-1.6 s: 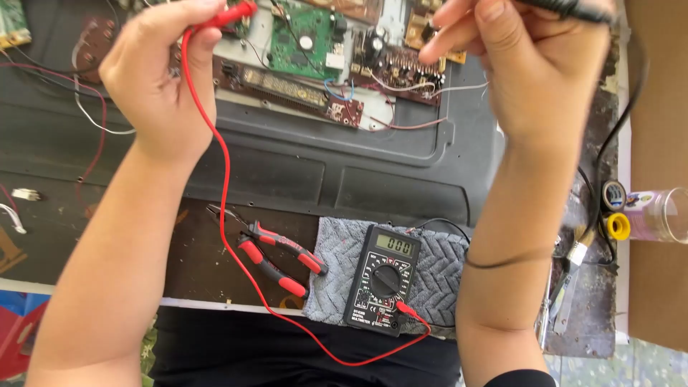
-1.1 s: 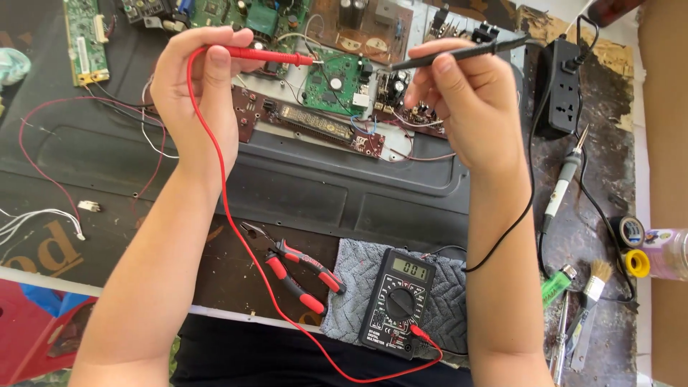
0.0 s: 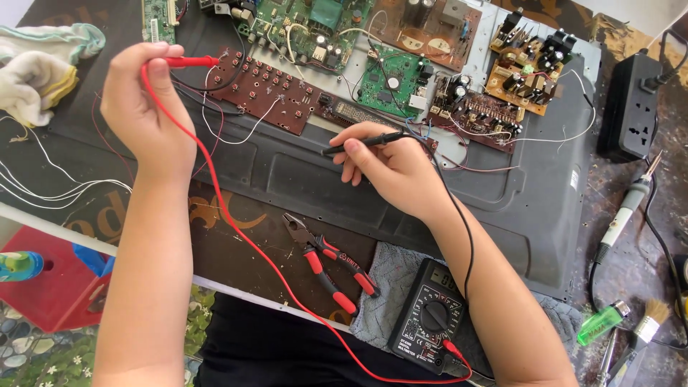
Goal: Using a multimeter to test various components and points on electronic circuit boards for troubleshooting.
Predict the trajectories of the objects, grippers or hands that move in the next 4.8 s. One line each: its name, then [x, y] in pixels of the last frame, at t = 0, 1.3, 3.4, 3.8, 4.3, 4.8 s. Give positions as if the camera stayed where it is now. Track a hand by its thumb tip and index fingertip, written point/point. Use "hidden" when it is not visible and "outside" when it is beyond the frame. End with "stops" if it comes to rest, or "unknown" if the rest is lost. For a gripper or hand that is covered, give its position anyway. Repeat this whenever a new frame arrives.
red multimeter probe: [187, 61] [210, 57] hidden [177, 50] [172, 52] [177, 51]
black multimeter probe: [363, 143] [603, 65] [612, 87] [604, 85] [608, 88] [608, 91]
left hand: [151, 59]/[165, 51] [198, 54]/[202, 52] unknown
right hand: [352, 142]/[335, 149] [619, 41]/[558, 68] [611, 78]/[580, 85] [603, 72]/[578, 81] [606, 75]/[582, 82] [611, 78]/[582, 83]

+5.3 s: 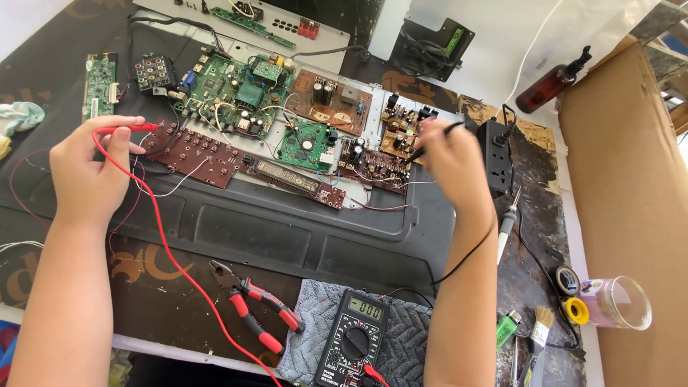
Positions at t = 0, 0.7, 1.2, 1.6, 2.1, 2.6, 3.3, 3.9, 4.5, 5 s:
black multimeter probe: [432, 141] [420, 161] stops
right hand: [435, 129]/[430, 156] [399, 159]/[414, 182] [399, 160]/[412, 182] stops

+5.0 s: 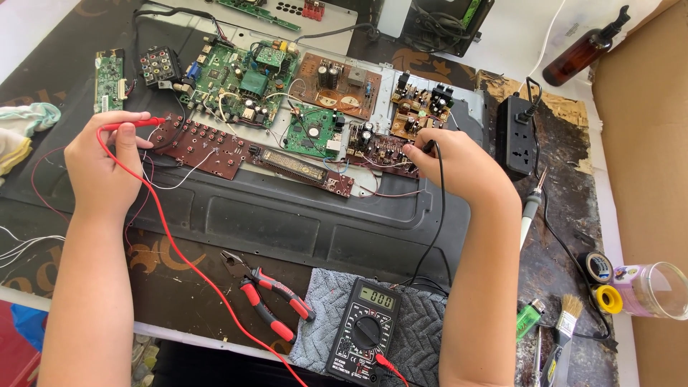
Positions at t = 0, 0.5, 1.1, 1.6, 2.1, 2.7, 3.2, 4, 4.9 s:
black multimeter probe: [427, 147] [428, 149] [429, 149] [428, 149] [439, 146] [396, 154] [387, 149] [378, 127] [414, 130]
right hand: [406, 147]/[417, 167] [405, 148]/[417, 170] [407, 149]/[418, 169] [407, 150]/[417, 167] [418, 144]/[431, 160] [378, 153]/[384, 164] [372, 152]/[371, 158] [376, 130]/[367, 126] [408, 126]/[405, 136]

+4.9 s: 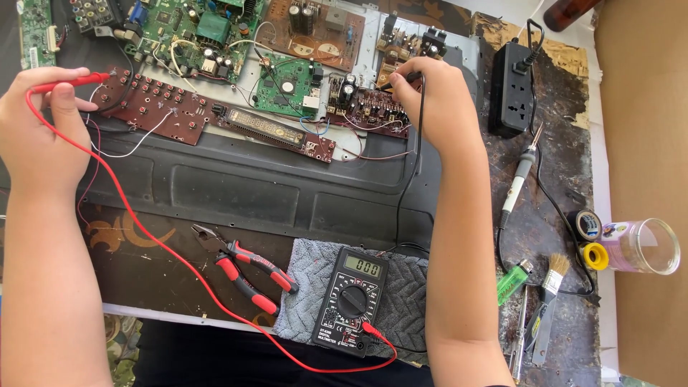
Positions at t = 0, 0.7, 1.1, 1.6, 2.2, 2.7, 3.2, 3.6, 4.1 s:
black multimeter probe: [402, 80] [405, 77] [407, 76] [405, 81] [407, 82] [417, 77] stops
right hand: [395, 74]/[391, 87] [398, 75]/[396, 84] [400, 73]/[397, 78] [403, 76]/[400, 85] [403, 77]/[400, 94] [412, 73]/[407, 86] stops

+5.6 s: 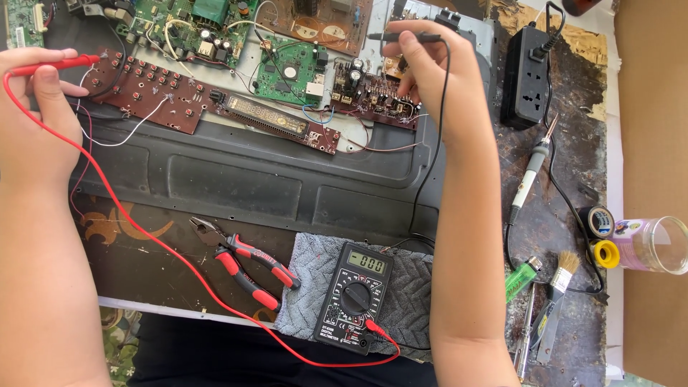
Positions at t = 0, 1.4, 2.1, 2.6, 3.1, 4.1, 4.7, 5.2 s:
red multimeter probe: [61, 63] [60, 65] [43, 68] [35, 76] [98, 95] [92, 94] stops
black multimeter probe: [409, 38] [420, 78] [296, 96] [199, 121] [192, 123] [181, 126] stops
left hand: [42, 62]/[57, 57] [41, 64]/[59, 57] [22, 64]/[46, 63] [2, 79]/[47, 67] [83, 92]/[107, 85] [74, 92]/[106, 83] [69, 96]/[106, 82] [64, 95]/[98, 84]
right hand: [404, 36]/[387, 32] [407, 80]/[445, 100] [289, 75]/[284, 101] [212, 129]/[194, 117] [215, 137]/[193, 115] [207, 148]/[182, 127] stops

